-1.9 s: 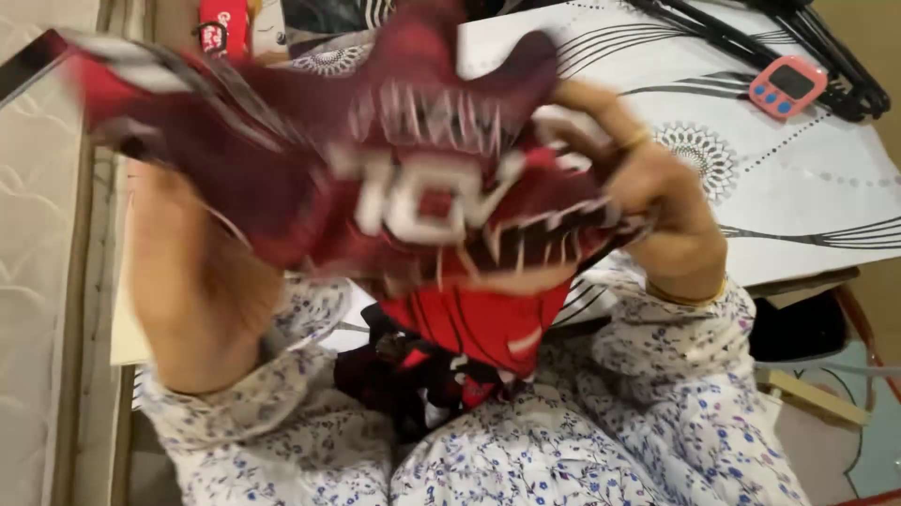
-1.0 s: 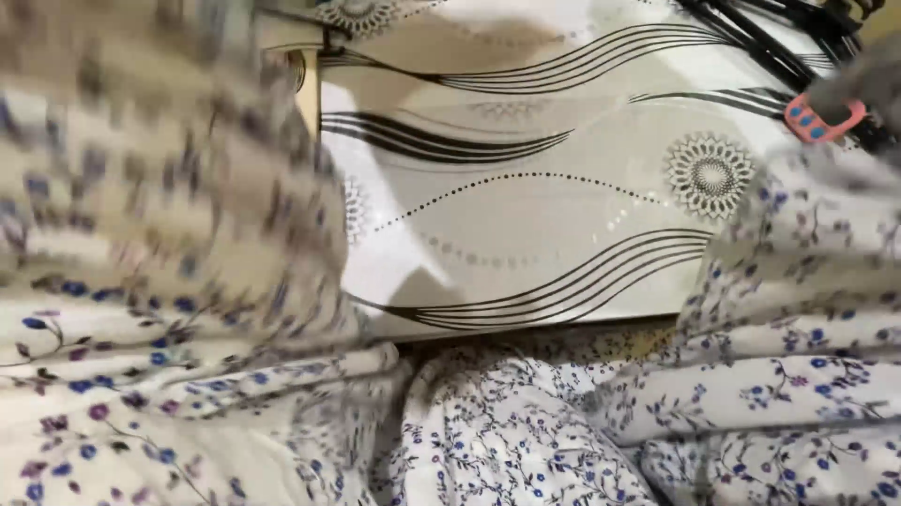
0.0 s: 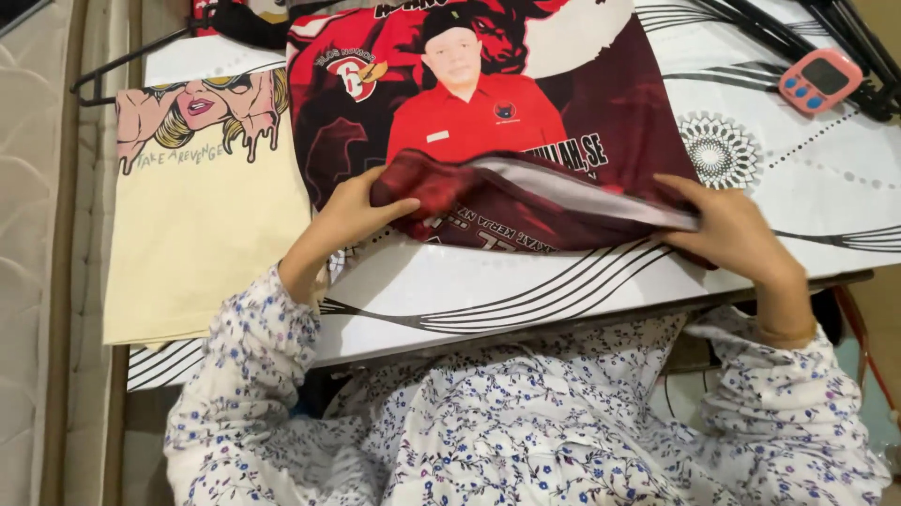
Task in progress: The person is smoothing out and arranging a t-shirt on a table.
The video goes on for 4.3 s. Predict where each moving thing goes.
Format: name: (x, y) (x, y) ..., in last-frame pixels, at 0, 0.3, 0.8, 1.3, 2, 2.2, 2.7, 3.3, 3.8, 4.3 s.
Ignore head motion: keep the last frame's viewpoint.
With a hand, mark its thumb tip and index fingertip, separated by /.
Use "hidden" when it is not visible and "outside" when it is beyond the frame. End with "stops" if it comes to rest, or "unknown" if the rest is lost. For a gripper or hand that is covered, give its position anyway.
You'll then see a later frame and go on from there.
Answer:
red and black printed t-shirt: (465, 101) (457, 89) (459, 99) (477, 105) (461, 126) (461, 126) (477, 121) (476, 107) (478, 115) (476, 106)
left hand: (410, 204)/(390, 161) (348, 327)/(358, 298) (312, 263)/(292, 257) (332, 264)/(314, 261) (308, 269)/(261, 179) (469, 158)/(443, 60) (457, 149)/(428, 108) (446, 146)/(426, 105) (391, 124)/(361, 93) (432, 137)/(420, 101)
right hand: (662, 244)/(662, 176) (701, 288)/(685, 239) (711, 202)/(732, 214) (767, 240)/(784, 250) (739, 192)/(813, 142) (554, 81)/(570, 35) (491, 135)/(494, 90) (463, 153)/(457, 108) (581, 87)/(605, 49) (477, 145)/(464, 112)

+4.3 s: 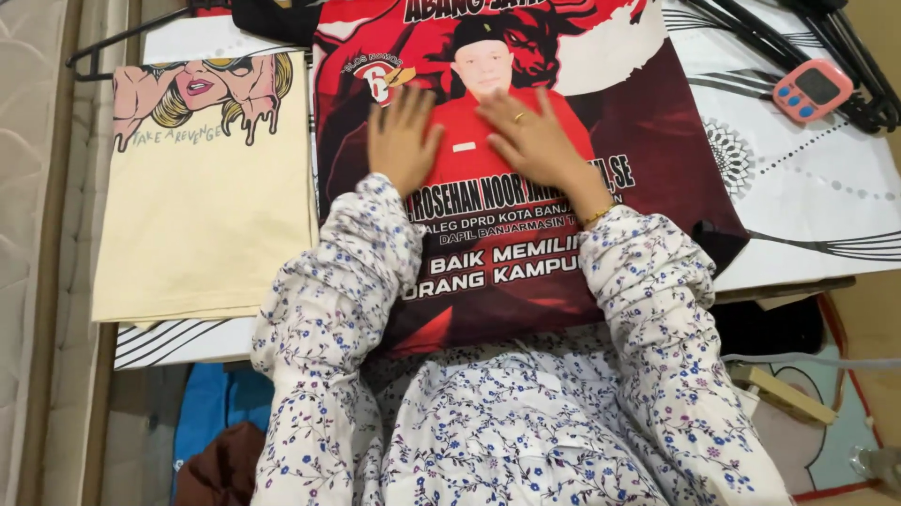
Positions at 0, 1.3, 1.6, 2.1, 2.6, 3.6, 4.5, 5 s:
red and black printed t-shirt: (490, 101) (487, 109) (488, 113) (484, 98) (483, 102) (484, 103) (482, 108) (473, 111)
left hand: (442, 131)/(431, 94) (383, 109)/(349, 81) (384, 112)/(361, 84) (450, 139)/(447, 104) (387, 110)/(367, 77) (414, 120)/(390, 79) (409, 122)/(386, 83) (403, 251)/(388, 195)
right hand: (489, 141)/(477, 107) (539, 111)/(535, 82) (539, 111)/(535, 82) (494, 141)/(477, 107) (599, 86)/(624, 55) (526, 118)/(541, 75) (546, 104)/(569, 62) (549, 210)/(548, 154)

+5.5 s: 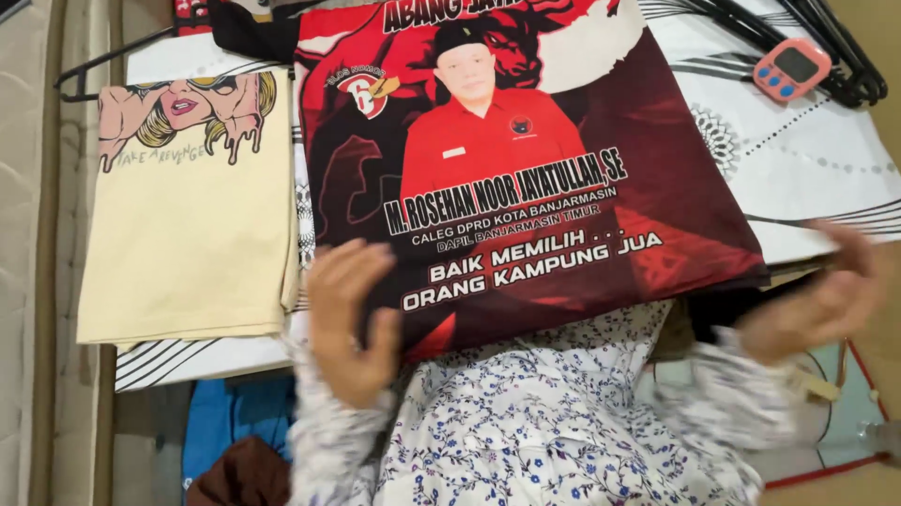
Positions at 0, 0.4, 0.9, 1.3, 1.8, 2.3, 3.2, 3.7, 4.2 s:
red and black printed t-shirt: (479, 111) (492, 108) (482, 110) (480, 126) (481, 115) (488, 126) (499, 121) (480, 117) (495, 119)
left hand: (405, 300)/(391, 249) (506, 297)/(490, 241) (410, 260)/(380, 211) (445, 291)/(407, 235) (404, 271)/(382, 222) (484, 276)/(460, 226) (500, 280)/(480, 225) (376, 273)/(350, 232) (482, 272)/(468, 223)
right hand: (824, 274)/(824, 230) (531, 256)/(535, 206) (667, 255)/(706, 215) (588, 271)/(604, 224) (640, 222)/(667, 176) (506, 269)/(504, 216) (522, 254)/(520, 208) (675, 211)/(694, 171) (516, 252)/(517, 201)

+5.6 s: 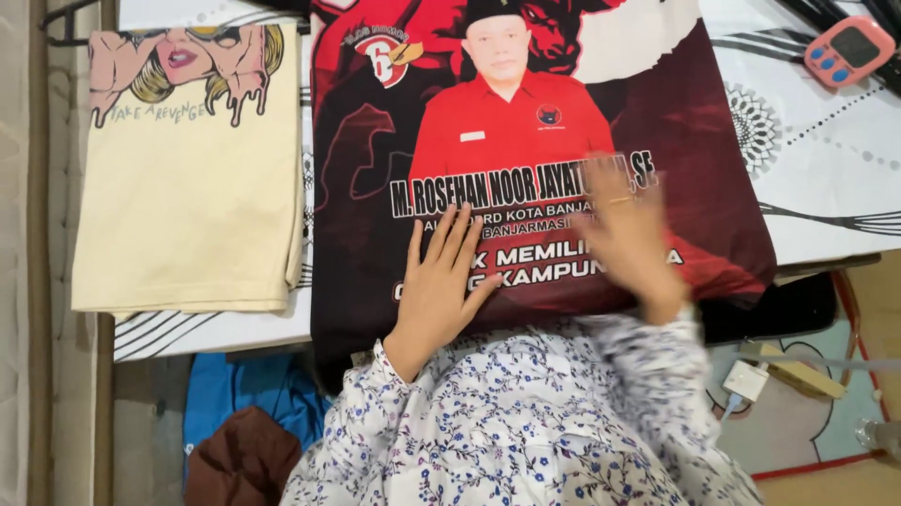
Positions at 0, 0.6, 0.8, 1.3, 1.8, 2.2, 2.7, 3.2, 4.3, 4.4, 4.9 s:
red and black printed t-shirt: (504, 90) (508, 95) (510, 98) (508, 120) (511, 176) (519, 178) (527, 244) (522, 223) (528, 230) (534, 232) (544, 301)
left hand: (500, 278)/(476, 218) (505, 284)/(480, 222) (504, 283)/(481, 225) (505, 324)/(483, 257) (441, 262)/(429, 211) (453, 263)/(433, 207) (422, 278)/(409, 232) (397, 231)/(356, 186) (397, 234)/(351, 189) (398, 231)/(348, 186) (371, 287)/(353, 248)
right hand: (574, 219)/(588, 165) (685, 196)/(714, 156) (685, 198)/(714, 159) (688, 231)/(719, 188) (637, 247)/(650, 207) (551, 250)/(561, 192) (585, 261)/(586, 225) (381, 195)/(378, 180) (434, 166)/(432, 138) (492, 143)/(490, 105) (688, 179)/(691, 148)

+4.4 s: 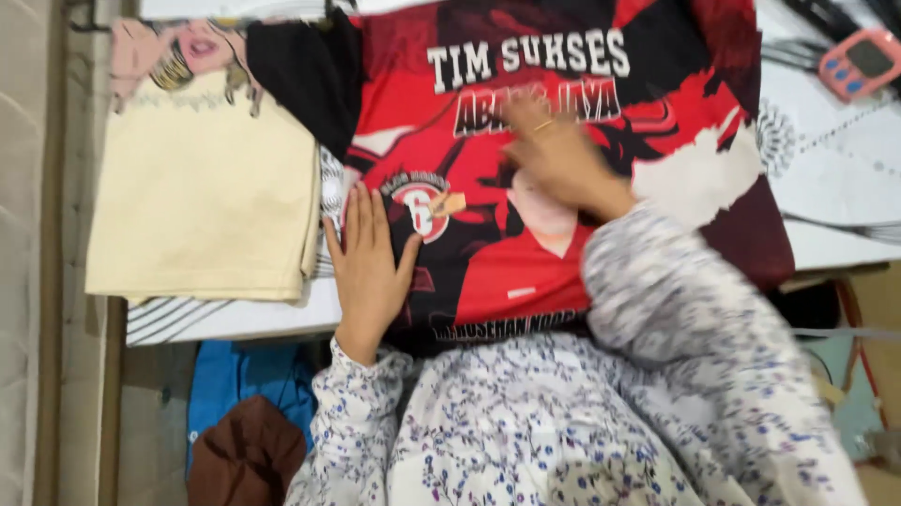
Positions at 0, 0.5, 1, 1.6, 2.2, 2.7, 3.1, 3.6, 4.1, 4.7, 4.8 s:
red and black printed t-shirt: (552, 242) (562, 311) (556, 308) (551, 301) (550, 297) (551, 302) (549, 304) (557, 304) stops
left hand: (417, 237)/(369, 191) (390, 292)/(372, 253) (432, 159)/(403, 104) (452, 111)/(428, 64) (437, 102)/(430, 68) (437, 100)/(431, 67) (435, 101)/(427, 70) (425, 85)/(421, 81) (415, 96)/(426, 91) stops
right hand: (512, 152)/(510, 115) (710, 192)/(713, 162) (689, 121)/(708, 73) (649, 81)/(679, 23) (792, 100)/(807, 87) (875, 104)/outside outside (688, 68)/(695, 59) (867, 162)/outside (851, 150)/(891, 141) (868, 159)/outside

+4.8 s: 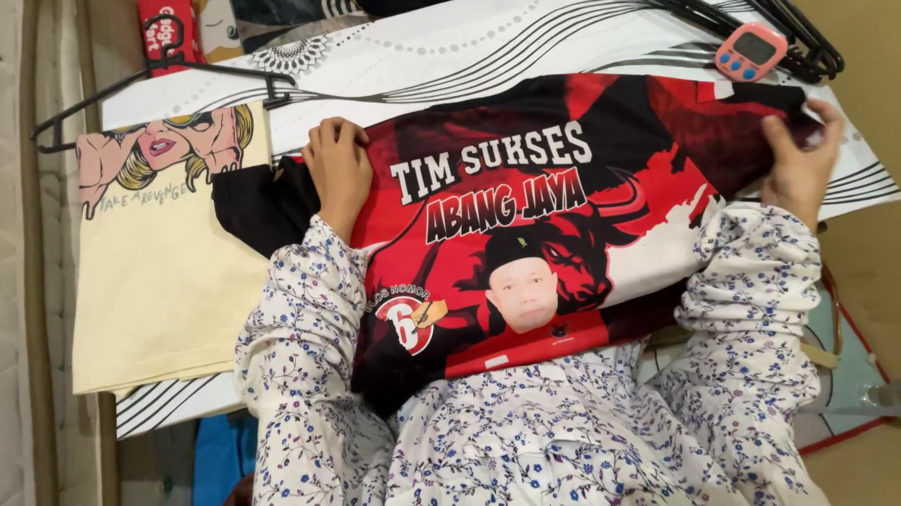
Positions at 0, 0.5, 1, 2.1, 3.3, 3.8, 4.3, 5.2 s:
left hand: (359, 147)/(362, 141) (355, 147)/(356, 141) (356, 150)/(359, 140) (391, 153)/(391, 121) (211, 211)/(193, 201) (213, 225)/(206, 217) (214, 234)/(190, 213) (210, 283)/(189, 268)
right hand: (772, 128)/(814, 101) (696, 137)/(711, 109) (577, 134)/(581, 88) (565, 110)/(576, 68) stops

